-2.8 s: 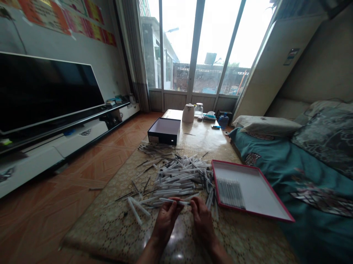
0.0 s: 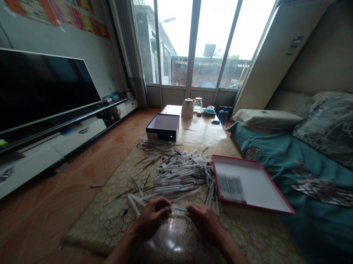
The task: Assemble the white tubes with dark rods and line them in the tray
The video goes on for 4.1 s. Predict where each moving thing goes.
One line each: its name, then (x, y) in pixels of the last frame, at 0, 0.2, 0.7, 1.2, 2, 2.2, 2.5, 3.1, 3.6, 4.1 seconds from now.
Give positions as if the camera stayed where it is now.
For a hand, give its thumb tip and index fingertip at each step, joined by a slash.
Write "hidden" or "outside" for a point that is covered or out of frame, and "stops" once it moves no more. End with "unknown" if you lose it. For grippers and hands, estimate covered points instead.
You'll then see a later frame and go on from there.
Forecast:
white pen tube: (181, 209) (180, 210) (181, 212) (188, 208) (244, 189) stops
left hand: (172, 208)/(172, 207) (173, 209)/(173, 209) (172, 211)/(174, 215) (178, 206)/(183, 205) (172, 199)/(173, 197) (172, 200)/(173, 198) (173, 202)/(176, 200) (182, 197)/(185, 198) (170, 198)/(168, 196) (164, 201)/(169, 197)
right hand: (189, 214)/(188, 216) (189, 214)/(188, 216) (190, 215)/(190, 219) (191, 211)/(195, 221) (247, 187)/(245, 189) (235, 182)/(234, 182) (205, 189)/(201, 189) (203, 181)/(205, 181) (202, 185)/(200, 189) (204, 199)/(202, 200)

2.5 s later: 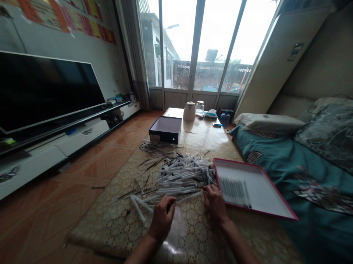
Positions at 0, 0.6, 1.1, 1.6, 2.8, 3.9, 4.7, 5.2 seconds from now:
white pen tube: hidden hidden (168, 199) (165, 205) (168, 203) (180, 205) (176, 202) (168, 202)
thin dark rod: hidden hidden hidden (197, 197) (192, 206) hidden hidden hidden
left hand: (175, 203)/(178, 202) (184, 198)/(187, 199) (172, 199)/(170, 198) (166, 202)/(171, 198) (163, 206)/(173, 201) (178, 213)/(182, 203) (178, 202)/(175, 201) (173, 200)/(171, 201)
right hand: (207, 191)/(203, 192) (205, 184)/(207, 183) (204, 188)/(202, 191) (206, 201)/(204, 202) (202, 208)/(200, 212) (193, 207)/(192, 209) (189, 204)/(188, 207) (181, 179)/(175, 174)

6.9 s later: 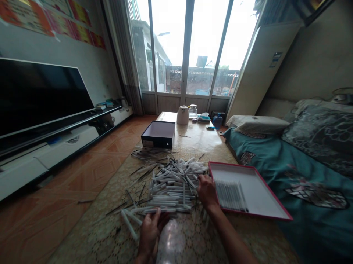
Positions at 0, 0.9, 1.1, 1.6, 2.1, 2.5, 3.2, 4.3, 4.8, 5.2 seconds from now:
white pen tube: (160, 210) (161, 213) (164, 214) (164, 215) (165, 216) (165, 216) (166, 215) (166, 205) stops
left hand: (161, 210)/(159, 208) (163, 212)/(161, 211) (165, 214)/(164, 212) (165, 214)/(163, 213) (166, 215)/(164, 213) (167, 214)/(164, 213) (168, 213)/(165, 213) (168, 203)/(165, 204) stops
right hand: (200, 180)/(196, 179) (185, 215)/(185, 212) (185, 217)/(185, 213) (184, 219)/(181, 214) (183, 219)/(181, 214) (183, 218)/(182, 217) (185, 215)/(183, 224) (184, 202)/(182, 212) stops

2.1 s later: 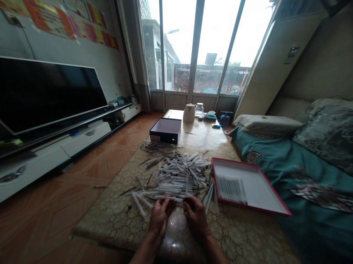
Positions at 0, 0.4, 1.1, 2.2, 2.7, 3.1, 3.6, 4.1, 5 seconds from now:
white pen tube: (169, 199) (169, 199) (169, 198) (170, 190) stops
left hand: (169, 198)/(168, 197) (170, 198)/(168, 197) (171, 197)/(169, 197) (172, 189)/(169, 189) stops
right hand: (185, 203)/(183, 199) (184, 202)/(184, 201) (186, 199)/(185, 207) (186, 189)/(184, 198) (185, 189)/(183, 196) (185, 189)/(183, 197) (185, 190)/(183, 197) (185, 189)/(183, 198) (185, 189)/(183, 200)

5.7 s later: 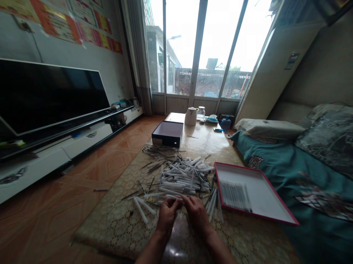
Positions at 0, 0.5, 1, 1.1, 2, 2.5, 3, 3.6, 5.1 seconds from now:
white pen tube: (175, 194) (188, 194) (190, 193) (190, 193) (180, 200) (180, 200) (179, 203) (181, 206) (254, 194)
left hand: (181, 199)/(180, 197) (168, 182)/(172, 182) (173, 177)/(175, 178) (173, 175)/(174, 176) (171, 194)/(170, 192) (172, 194)/(170, 193) (172, 201)/(172, 204) (175, 207)/(175, 209) (176, 200)/(178, 198)
right hand: (188, 205)/(181, 197) (195, 203)/(190, 198) (195, 203)/(191, 196) (196, 204)/(191, 198) (188, 208)/(185, 205) (189, 209)/(185, 206) (188, 209)/(184, 209) (189, 212)/(190, 213) (254, 191)/(254, 193)

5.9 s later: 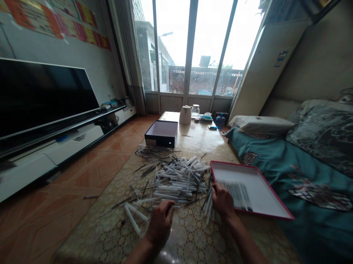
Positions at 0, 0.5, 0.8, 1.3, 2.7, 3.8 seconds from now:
white pen tube: hidden (188, 178) (178, 183) (167, 207) (178, 205) (172, 208)
thin dark rod: hidden hidden (199, 192) (199, 200) (190, 212) hidden
left hand: (174, 206)/(177, 204) (191, 182)/(189, 180) (182, 180)/(182, 182) (170, 206)/(174, 203) (174, 207)/(172, 204) (170, 208)/(171, 205)
right hand: (214, 187)/(212, 189) (197, 195)/(197, 194) (202, 193)/(201, 198) (205, 204)/(204, 206) (189, 212)/(187, 217) (207, 180)/(205, 181)

